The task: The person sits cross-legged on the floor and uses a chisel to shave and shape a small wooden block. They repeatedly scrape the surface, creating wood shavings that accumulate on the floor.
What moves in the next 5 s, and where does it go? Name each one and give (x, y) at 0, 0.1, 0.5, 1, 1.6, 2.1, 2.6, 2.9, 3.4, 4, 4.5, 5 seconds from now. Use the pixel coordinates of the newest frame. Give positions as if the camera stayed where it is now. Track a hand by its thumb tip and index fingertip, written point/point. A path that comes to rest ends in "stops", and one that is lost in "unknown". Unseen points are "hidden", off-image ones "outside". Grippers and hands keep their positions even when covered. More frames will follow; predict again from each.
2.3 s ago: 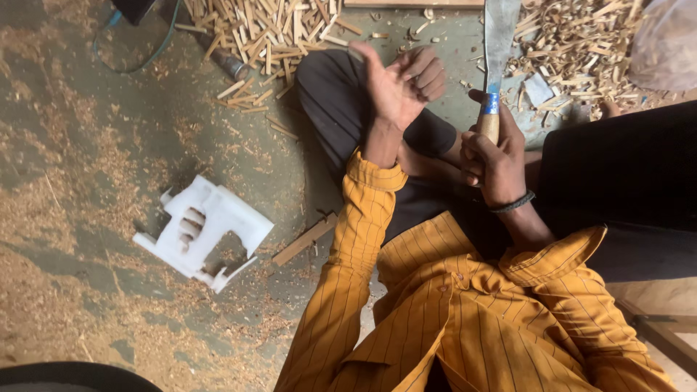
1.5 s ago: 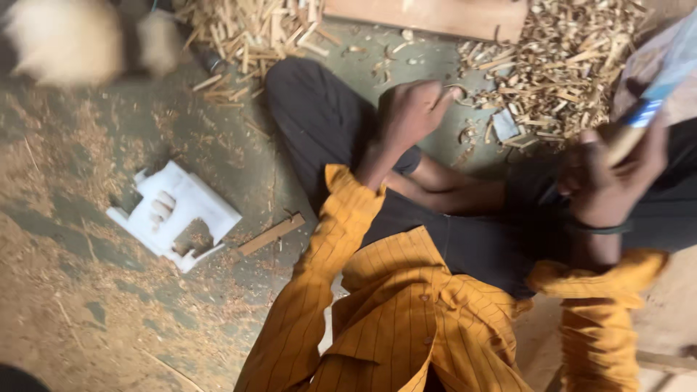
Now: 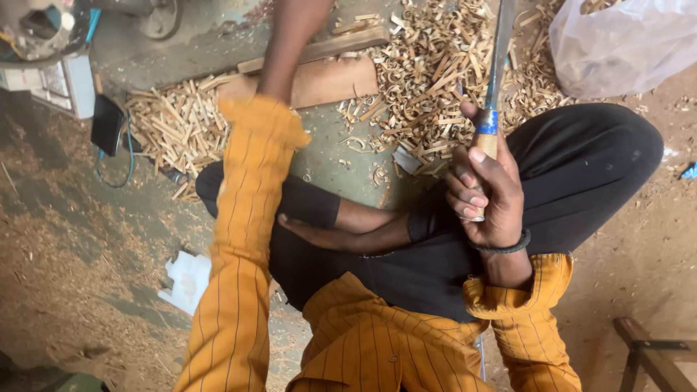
wide-bladed chisel with blue-taped wooden handle: (492, 96) (490, 100) (474, 107) (469, 101) (471, 102) (470, 100) (471, 99) (473, 101) (464, 105) (338, 156) (339, 149) (329, 126)
right hand: (477, 152)/(467, 105) (476, 152)/(465, 104) (481, 148)/(455, 111) (479, 137)/(455, 111) (480, 138)/(458, 110) (472, 138)/(458, 109) (474, 138)/(463, 107) (472, 137)/(462, 106) (445, 147)/(453, 115) (342, 190)/(346, 157) (339, 186)/(341, 153) (326, 155)/(330, 127)

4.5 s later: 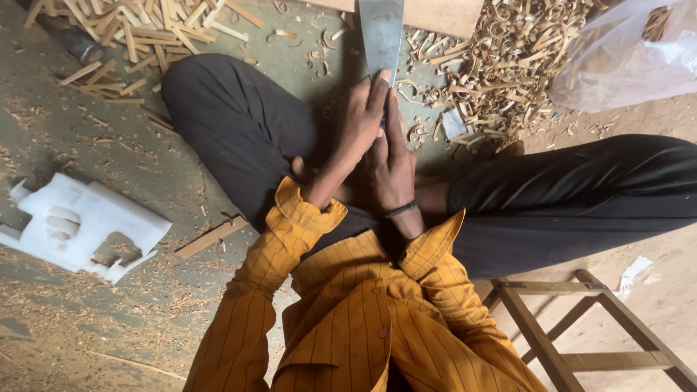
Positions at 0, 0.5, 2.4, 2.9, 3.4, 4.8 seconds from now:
wide-bladed chisel with blue-taped wooden handle: (382, 85) (386, 53) (507, 117) (505, 120) (499, 121) (379, 88)
left hand: (382, 77)/(385, 94) (392, 26)/(395, 57) outside unknown
right hand: (380, 132)/(393, 93) (387, 92)/(409, 59) (497, 149)/(495, 118) (500, 151)/(489, 126) (492, 150)/(480, 132) (374, 136)/(395, 98)

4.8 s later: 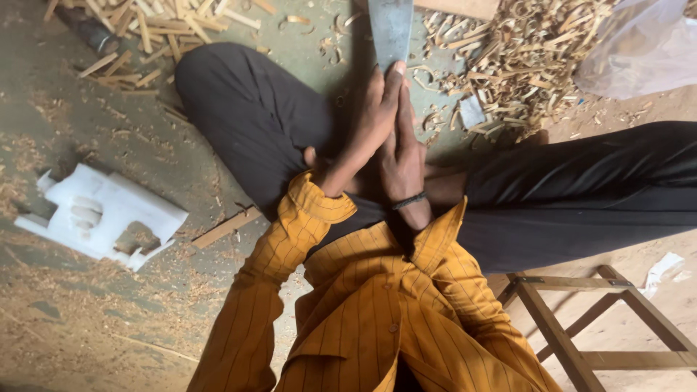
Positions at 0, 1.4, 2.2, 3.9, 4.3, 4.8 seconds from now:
wide-bladed chisel with blue-taped wooden handle: (392, 74) (437, 96) (400, 30) (573, 98) (569, 99) (564, 97)
left hand: (399, 69)/(400, 80) outside (401, 33)/(396, 51) unknown
right hand: (387, 124)/(409, 84) (428, 126)/(456, 89) (388, 97)/(412, 57) (583, 128)/(551, 89) (577, 126)/(548, 90) (568, 126)/(534, 113)

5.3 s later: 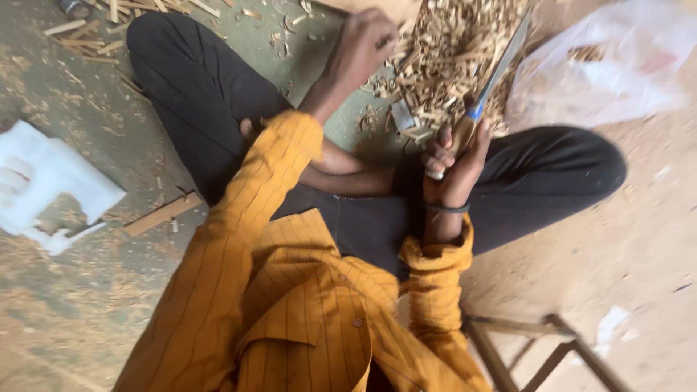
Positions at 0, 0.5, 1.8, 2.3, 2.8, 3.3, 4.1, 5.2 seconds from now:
wide-bladed chisel with blue-taped wooden handle: (481, 98) (424, 86) (365, 58) (390, 97) (349, 89) (345, 81) (451, 91) (448, 94)
right hand: (489, 122)/(468, 95) (408, 118)/(439, 83) (362, 93)/(357, 94) (381, 125)/(382, 106) (348, 118)/(366, 84) (335, 112)/(355, 77) (443, 121)/(460, 89) (443, 123)/(453, 97)

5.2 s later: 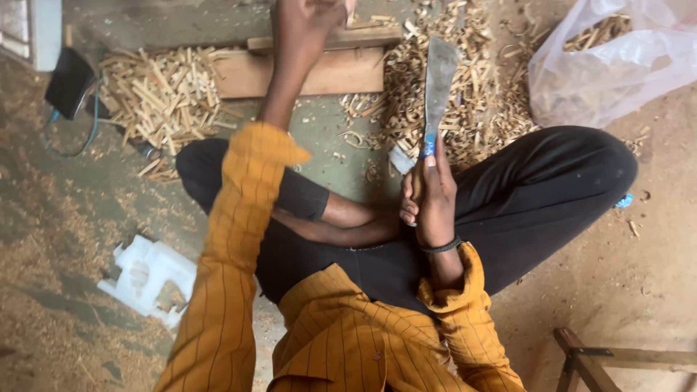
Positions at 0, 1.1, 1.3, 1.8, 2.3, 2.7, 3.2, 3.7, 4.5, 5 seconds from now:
wide-bladed chisel with blue-taped wooden handle: (431, 131) (354, 141) (350, 136) (341, 108) (328, 98) (397, 119) (388, 129) (347, 139) (390, 138) (431, 142)
left hand: (348, 6)/outside (358, 137)/(368, 136) (358, 131)/(363, 130) (345, 97)/(347, 102) (333, 76)/(335, 85) (325, 87)/(325, 93) (325, 63)/(322, 65) (349, 134)/(369, 136) (319, 84)/(310, 74) (352, 86)/(350, 66)
right hand: (431, 160)/(440, 130) (355, 174)/(360, 143) (349, 167)/(357, 137) (334, 147)/(346, 117) (321, 127)/(334, 102) (395, 147)/(402, 119) (388, 156)/(396, 128) (351, 164)/(352, 134) (398, 164)/(402, 139) (430, 171)/(441, 139)

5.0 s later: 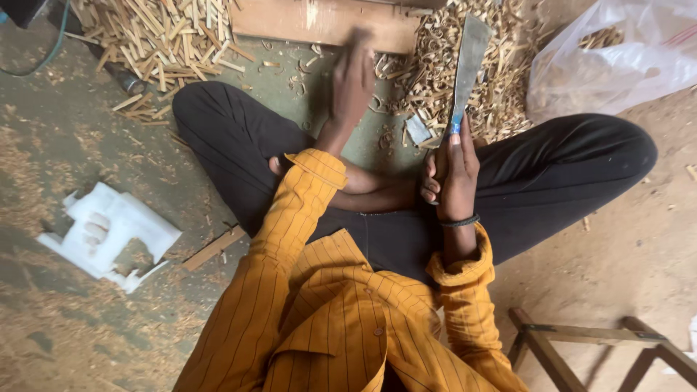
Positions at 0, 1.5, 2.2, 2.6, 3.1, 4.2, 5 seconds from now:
wide-bladed chisel with blue-taped wooden handle: (457, 112) (438, 114) (446, 107) (449, 103) (386, 113) (368, 74) (371, 96)
small thin wooden strip: hidden hidden (350, 31) (366, 6) (366, 12) stops
left hand: (372, 49)/(374, 26) outside (344, 45)/(343, 36) (370, 22)/(369, 22) (368, 81)/(384, 94) (373, 70)/(376, 80) (375, 92)/(382, 104)
right hand: (455, 140)/(465, 112) (438, 140)/(444, 115) (444, 134)/(452, 108) (446, 130)/(458, 103) (381, 140)/(400, 103) (367, 109)/(378, 82) (369, 131)/(380, 99)

